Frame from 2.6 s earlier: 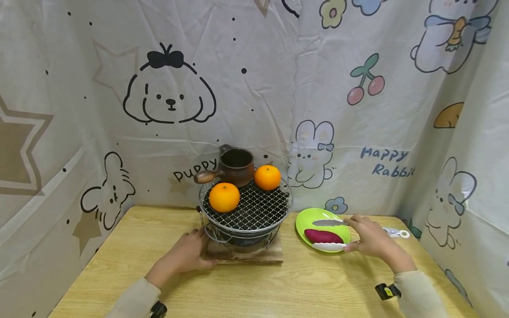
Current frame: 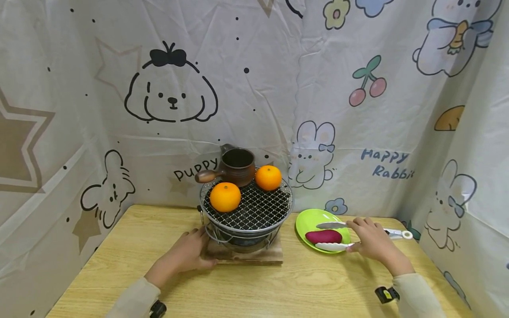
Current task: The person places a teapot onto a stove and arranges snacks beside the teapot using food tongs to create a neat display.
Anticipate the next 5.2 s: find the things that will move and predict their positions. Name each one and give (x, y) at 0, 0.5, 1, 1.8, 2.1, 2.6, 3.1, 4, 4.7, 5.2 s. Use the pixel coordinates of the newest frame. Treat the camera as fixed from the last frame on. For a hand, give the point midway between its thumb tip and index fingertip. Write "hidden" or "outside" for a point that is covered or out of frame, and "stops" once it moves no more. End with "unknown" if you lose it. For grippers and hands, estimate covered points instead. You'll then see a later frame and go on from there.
left hand: (216, 242) (216, 242) (216, 245) (217, 241) (217, 242) (217, 242) (217, 244) (216, 246) (212, 253) (213, 253)

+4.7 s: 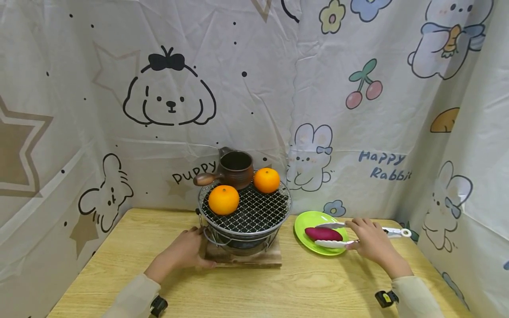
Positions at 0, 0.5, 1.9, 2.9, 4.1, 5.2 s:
white and metal food tongs: (348, 235) (347, 233) (345, 224) (345, 213) (341, 197) (336, 193)
purple sweet potato: (323, 234) (321, 231) (318, 220) (316, 208) (310, 191) (304, 188)
right hand: (342, 234) (340, 231) (340, 221) (340, 212) (336, 198) (332, 195)

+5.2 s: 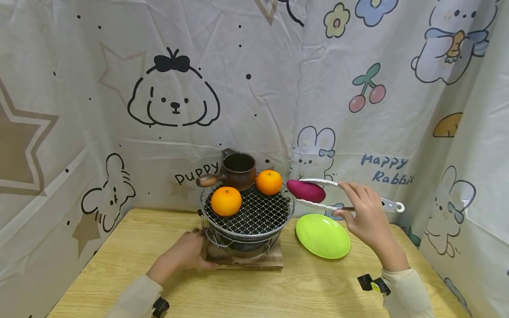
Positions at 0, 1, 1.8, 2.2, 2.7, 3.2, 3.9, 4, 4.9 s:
white and metal food tongs: (339, 196) (333, 196) (327, 195) (321, 196) (314, 198) (309, 200) (308, 201) (308, 200) (303, 201)
purple sweet potato: (306, 191) (299, 192) (292, 194) (286, 195) (280, 199) (275, 202) (275, 203) (274, 203) (270, 205)
right hand: (334, 198) (329, 196) (321, 196) (316, 196) (309, 198) (303, 199) (302, 199) (301, 199) (297, 200)

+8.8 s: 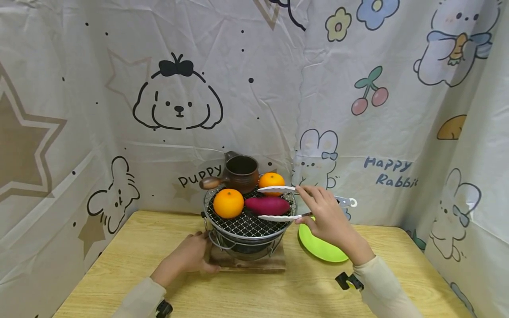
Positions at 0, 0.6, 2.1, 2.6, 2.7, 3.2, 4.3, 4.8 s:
white and metal food tongs: (300, 202) (301, 203) (322, 198) (335, 198) (338, 198) (348, 200) (359, 212) (366, 220)
right hand: (294, 202) (296, 204) (318, 199) (330, 196) (333, 197) (344, 200) (354, 211) (359, 218)

